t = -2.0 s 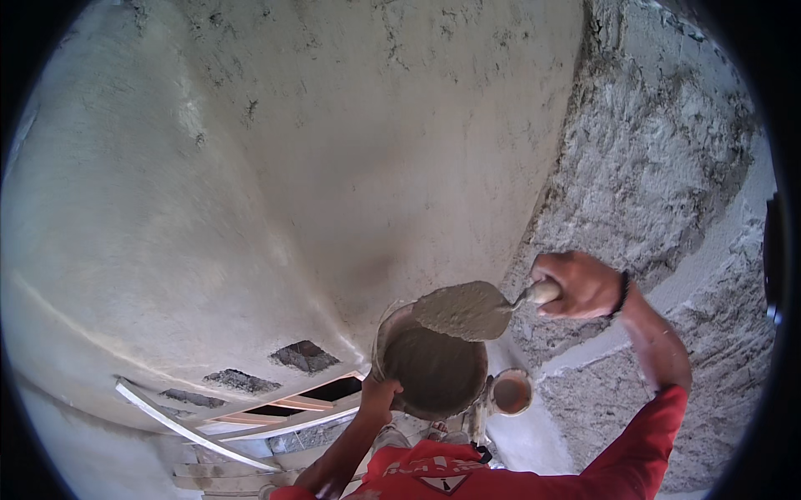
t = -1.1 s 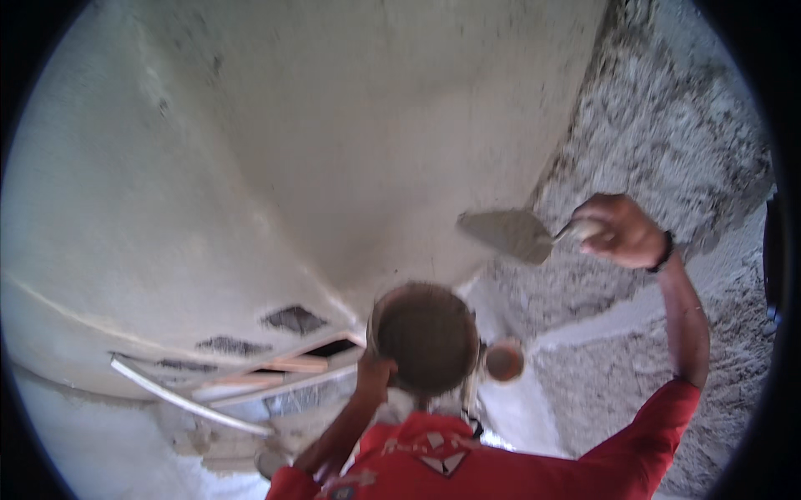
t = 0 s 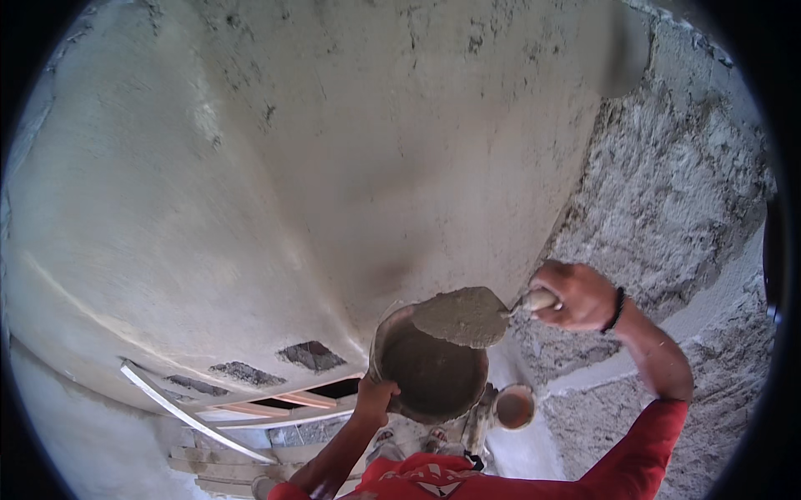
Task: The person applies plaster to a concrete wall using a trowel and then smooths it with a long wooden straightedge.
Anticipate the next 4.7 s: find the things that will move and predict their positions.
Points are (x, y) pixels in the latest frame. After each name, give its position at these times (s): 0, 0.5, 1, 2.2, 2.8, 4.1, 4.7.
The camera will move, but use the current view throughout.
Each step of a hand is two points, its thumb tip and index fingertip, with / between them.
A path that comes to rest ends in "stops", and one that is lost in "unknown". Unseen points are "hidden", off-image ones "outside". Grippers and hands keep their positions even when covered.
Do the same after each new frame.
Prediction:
mortar bucket with wire handle: (429, 365) (418, 375) (440, 366) (398, 369) (392, 384) (390, 380) (376, 386)
trowel with wooden handle: (478, 315) (499, 17) (520, 308) (432, 273) outside (406, 332) outside
left hand: (396, 387)/(392, 371) (390, 400)/(385, 382) (405, 403)/(410, 389) (369, 400)/(365, 381) (369, 414)/(364, 399) (361, 402)/(357, 382) (356, 417)/(350, 398)
right hand: (540, 312)/(538, 291) (577, 44)/(565, 27) (568, 309)/(564, 295) (510, 263)/(506, 228) (610, 25)/(604, 19) (475, 318)/(461, 292) (504, 4)/outside

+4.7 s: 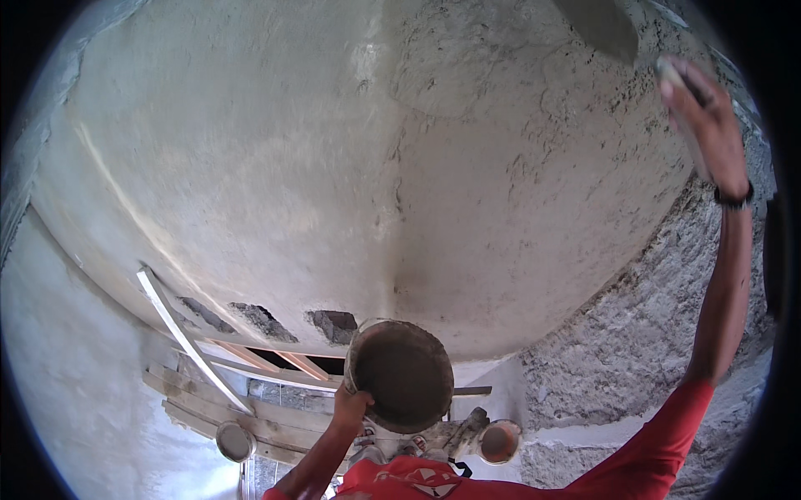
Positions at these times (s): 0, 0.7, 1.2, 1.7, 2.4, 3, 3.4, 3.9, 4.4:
mortar bucket with wire handle: (399, 376) (440, 365) (422, 367) (383, 372) (448, 374) (508, 362) (495, 360) (486, 364) (504, 364)
trowel with wooden handle: (616, 37) (466, 381) (460, 332) (448, 59) (533, 344) (515, 372) (592, 298) (702, 90) (592, 337)
left hand: (370, 401)/(369, 380) (407, 385)/(409, 363) (384, 383)/(385, 368) (354, 398)/(348, 380) (415, 390)/(415, 370) (470, 375)/(474, 352) (458, 370)/(459, 349) (450, 377)/(449, 355) (471, 375)/(474, 350)
right hand: (663, 86)/(655, 64) (491, 392)/(484, 377) (519, 343)/(515, 319) (614, 106)/(567, 78) (577, 350)/(574, 340) (551, 397)/(552, 377) (640, 318)/(644, 298) (722, 138)/(719, 127) (631, 353)/(632, 338)

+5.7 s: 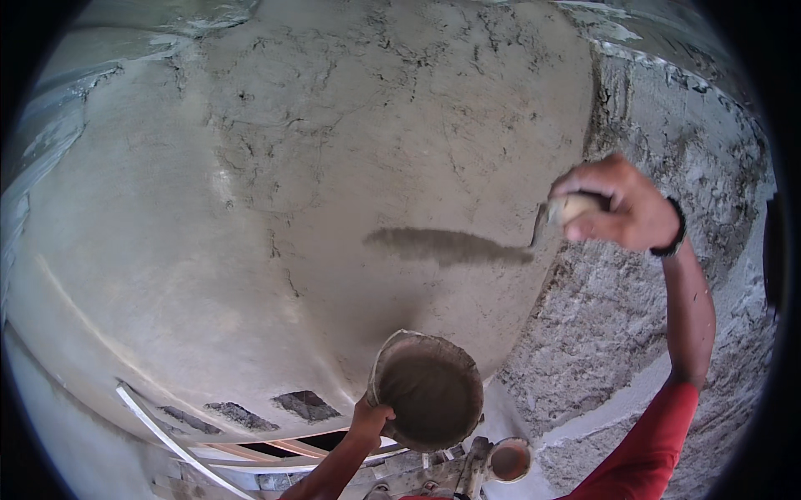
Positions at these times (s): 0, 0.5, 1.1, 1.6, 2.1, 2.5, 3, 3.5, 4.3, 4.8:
mortar bucket with wire handle: (427, 391) (422, 396) (443, 391) (407, 383) (383, 394) (363, 406) (391, 406) (459, 392) (471, 380) (461, 377)
trowel with wooden handle: (482, 242) (541, 112) (466, 399) (433, 379) (386, 314) (296, 94) (516, 194) (483, 392) (514, 344) (597, 97)
left hand: (393, 413)/(389, 393) (388, 419)/(385, 400) (410, 411)/(411, 390) (371, 409)/(370, 387) (349, 421)/(346, 397) (336, 438)/(330, 417) (361, 432)/(361, 413) (424, 409)/(425, 387) (431, 395)/(433, 372) (423, 400)/(424, 376)
right hand: (566, 237)/(558, 214) (585, 142)/(582, 130) (491, 407)/(489, 398) (483, 383)/(474, 364) (461, 303)/(451, 278) (431, 71)/(411, 66) (551, 220)/(546, 196) (507, 404)/(505, 395) (577, 341)/(575, 322) (636, 122)/(631, 112)

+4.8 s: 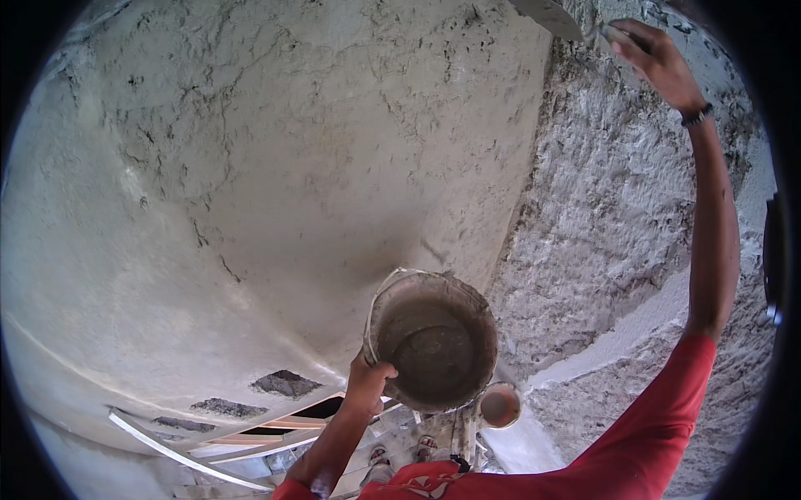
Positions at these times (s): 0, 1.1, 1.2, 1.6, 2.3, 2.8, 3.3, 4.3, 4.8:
mortar bucket with wire handle: (432, 341) (458, 328) (457, 328) (451, 335) (450, 338) (467, 345) (446, 321) (416, 337) (459, 343)
trowel with wooden handle: (563, 21) (483, 333) (488, 323) (532, 262) (529, 277) (485, 353) (476, 320) (568, 51) (495, 332)
left hand: (395, 372)/(392, 344) (416, 354)/(416, 327) (413, 354)/(412, 324) (406, 358)/(405, 330) (415, 361)/(414, 336) (427, 366)/(427, 340) (401, 354)/(399, 327) (377, 368)/(374, 343) (415, 366)/(414, 340)
right hand: (613, 49)/(605, 39) (533, 342)/(524, 322) (543, 332)/(533, 311) (620, 243)/(606, 221) (577, 281)/(573, 270) (511, 369)/(508, 356) (533, 325)/(529, 304) (601, 81)/(597, 67) (520, 343)/(519, 333)

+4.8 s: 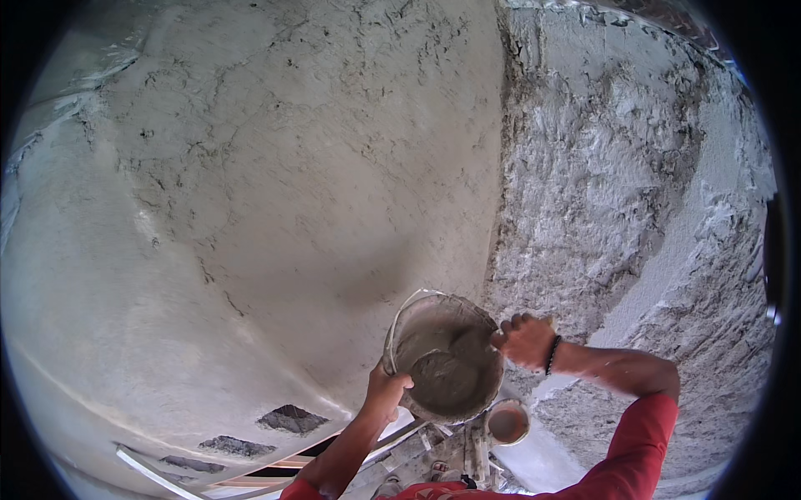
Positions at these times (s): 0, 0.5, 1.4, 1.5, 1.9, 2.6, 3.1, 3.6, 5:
mortar bucket with wire handle: (446, 357) (438, 342) (417, 347) (417, 349) (433, 367) (425, 408) (404, 411) (402, 402) (414, 419)
trowel with wooden handle: (478, 343) (458, 338) (458, 9) (483, 21) (488, 315) (441, 425) (424, 418) (473, 394) (449, 410)
left hand: (406, 384)/(403, 361) (400, 373)/(398, 348) (384, 380)/(378, 356) (385, 381)/(379, 356) (395, 394)/(391, 372) (390, 425)/(393, 402) (369, 429)/(373, 403) (367, 420)/(369, 397) (380, 433)/(385, 410)
right hand: (504, 349)/(501, 341) (508, 340)/(497, 321) (509, 32)/(508, 30) (532, 44)/(532, 41) (526, 322)/(530, 311) (459, 443)/(460, 432) (446, 449)/(449, 438) (480, 420)/(475, 410) (465, 441)/(469, 438)

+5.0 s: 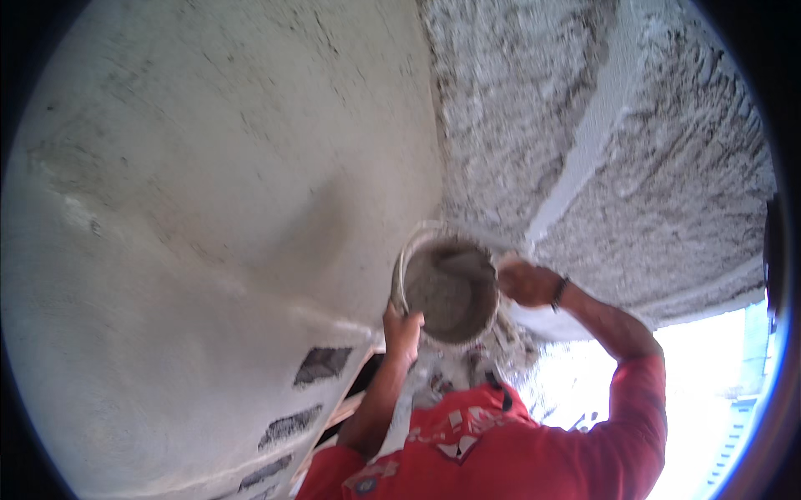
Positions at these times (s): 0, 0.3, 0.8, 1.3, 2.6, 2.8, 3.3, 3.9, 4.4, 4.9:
mortar bucket with wire handle: (446, 289) (463, 285) (456, 274) (439, 267) (459, 292) (470, 287) (478, 264) (465, 246) (437, 278) (441, 276)
trowel with wooden handle: (473, 265) (478, 308) (473, 281) (505, 230) (488, 268) (484, 299) (490, 266) (531, 210) (588, 136) (491, 227)
left hand: (421, 318)/(412, 294) (431, 313)/(423, 283) (428, 304)/(421, 279) (414, 299)/(404, 277) (430, 321)/(421, 296) (444, 313)/(437, 287) (451, 294)/(442, 272) (445, 277)/(433, 257) (418, 314)/(407, 298) (423, 310)/(414, 291)
right hand: (505, 289)/(506, 286) (492, 314)/(499, 320) (504, 309)/(502, 313) (528, 251)/(514, 250) (515, 293)/(513, 291) (507, 313)/(509, 311) (519, 294)/(512, 294) (548, 234)/(535, 230) (541, 142)/(558, 137) (524, 260)/(518, 250)

